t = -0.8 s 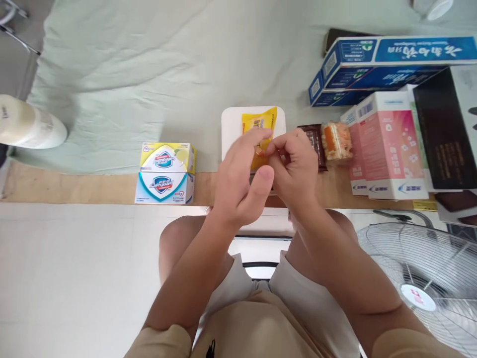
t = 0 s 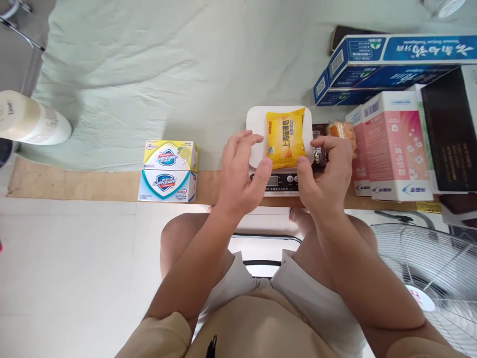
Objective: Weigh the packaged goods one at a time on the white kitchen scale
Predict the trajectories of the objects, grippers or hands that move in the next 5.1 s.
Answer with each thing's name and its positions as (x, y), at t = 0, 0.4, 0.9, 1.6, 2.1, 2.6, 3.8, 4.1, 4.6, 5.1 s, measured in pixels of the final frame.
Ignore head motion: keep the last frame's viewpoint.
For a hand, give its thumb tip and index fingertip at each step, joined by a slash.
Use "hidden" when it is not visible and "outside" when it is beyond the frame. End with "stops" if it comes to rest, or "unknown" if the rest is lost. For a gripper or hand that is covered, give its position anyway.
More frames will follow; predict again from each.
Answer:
yellow soap packet: (286, 137) (288, 138) (267, 138) (212, 159) stops
clear-wrapped pastry snack: (343, 135) (343, 135) (343, 135) (343, 135) (343, 135) (345, 131) (322, 123) (297, 130) (286, 133) (296, 134)
left hand: (268, 160)/(265, 140) (281, 163)/(282, 151) (231, 157)/(245, 149) (168, 152)/(185, 166) (265, 172)/(268, 177) (380, 170)/(382, 142) (352, 202)/(353, 141) (290, 190)/(302, 139) (257, 150)/(259, 129) (238, 186)/(251, 148)
right hand: (302, 158)/(307, 148) (297, 155)/(300, 152) (273, 162)/(277, 170) (215, 171)/(224, 181) (289, 171)/(282, 176) (357, 173)/(364, 138) (318, 192)/(319, 137) (289, 201)/(282, 149) (305, 161)/(307, 145) (283, 162)/(282, 143)

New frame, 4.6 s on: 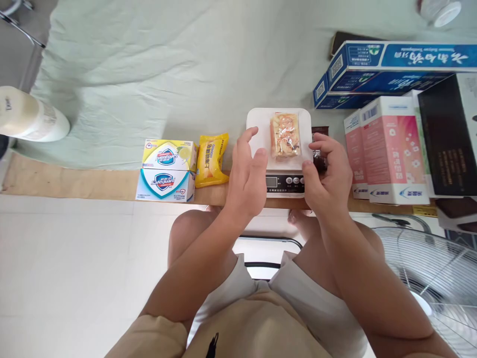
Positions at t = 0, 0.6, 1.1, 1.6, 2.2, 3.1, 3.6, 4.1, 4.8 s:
clear-wrapped pastry snack: (285, 135) (296, 136) (247, 142) (240, 151) stops
brown wrapped snack bar: (320, 144) (320, 144) (320, 144) (320, 144) (336, 143) (350, 151) (306, 134) (302, 140) (241, 197)
left hand: (257, 151)/(259, 130) (237, 186)/(251, 149) unknown
right hand: (304, 163)/(307, 147) (282, 163)/(281, 144) (247, 168)/(236, 163) (261, 174)/(250, 165) (331, 166)/(321, 147) (336, 177)/(328, 169) (302, 159)/(292, 147) (290, 162)/(299, 147) (262, 205)/(255, 203)

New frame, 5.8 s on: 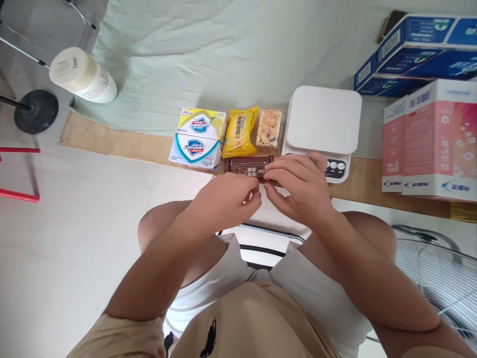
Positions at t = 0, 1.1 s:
brown wrapped snack bar: (250, 167) (369, 163)
left hand: (254, 194)/(244, 203) (453, 178)/(405, 167)
right hand: (268, 177)/(267, 179) outside

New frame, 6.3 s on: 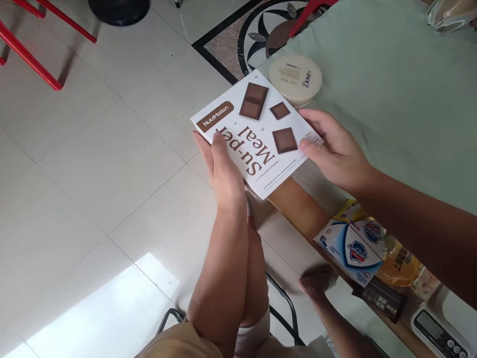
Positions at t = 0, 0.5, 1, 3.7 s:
white Super Meal box: (257, 132) (257, 121) (255, 110) (255, 110)
left hand: (223, 139)/(218, 112) (235, 148)/(246, 126) (410, 296)/(436, 212) outside

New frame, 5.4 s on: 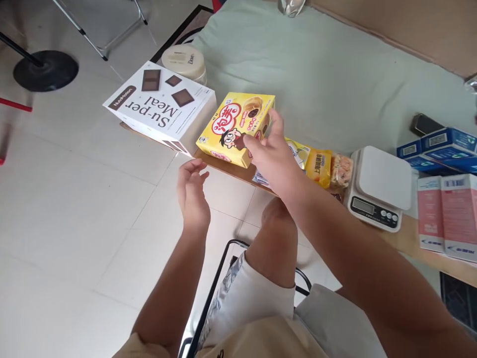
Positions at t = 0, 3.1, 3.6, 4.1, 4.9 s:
yellow cream puff box with cartoon: (236, 128) hidden (219, 131) stops
tall yellow COME ON water box: hidden outside outside outside (476, 157)
left hand: (198, 173)/(200, 166) outside unknown

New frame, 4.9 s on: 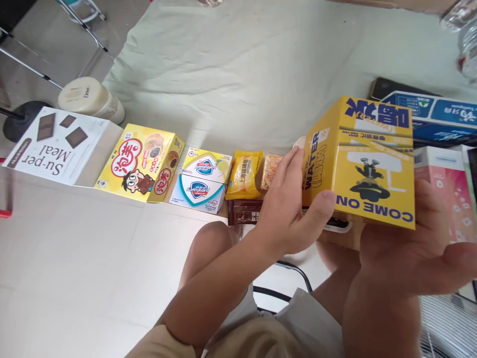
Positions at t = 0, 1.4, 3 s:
tall yellow COME ON water box: (363, 162) outside outside
left hand: (334, 189)/(310, 146) (26, 143)/(84, 116) (14, 146)/(75, 144)
right hand: (472, 234)/(420, 183) (167, 61)/(163, 50) unknown

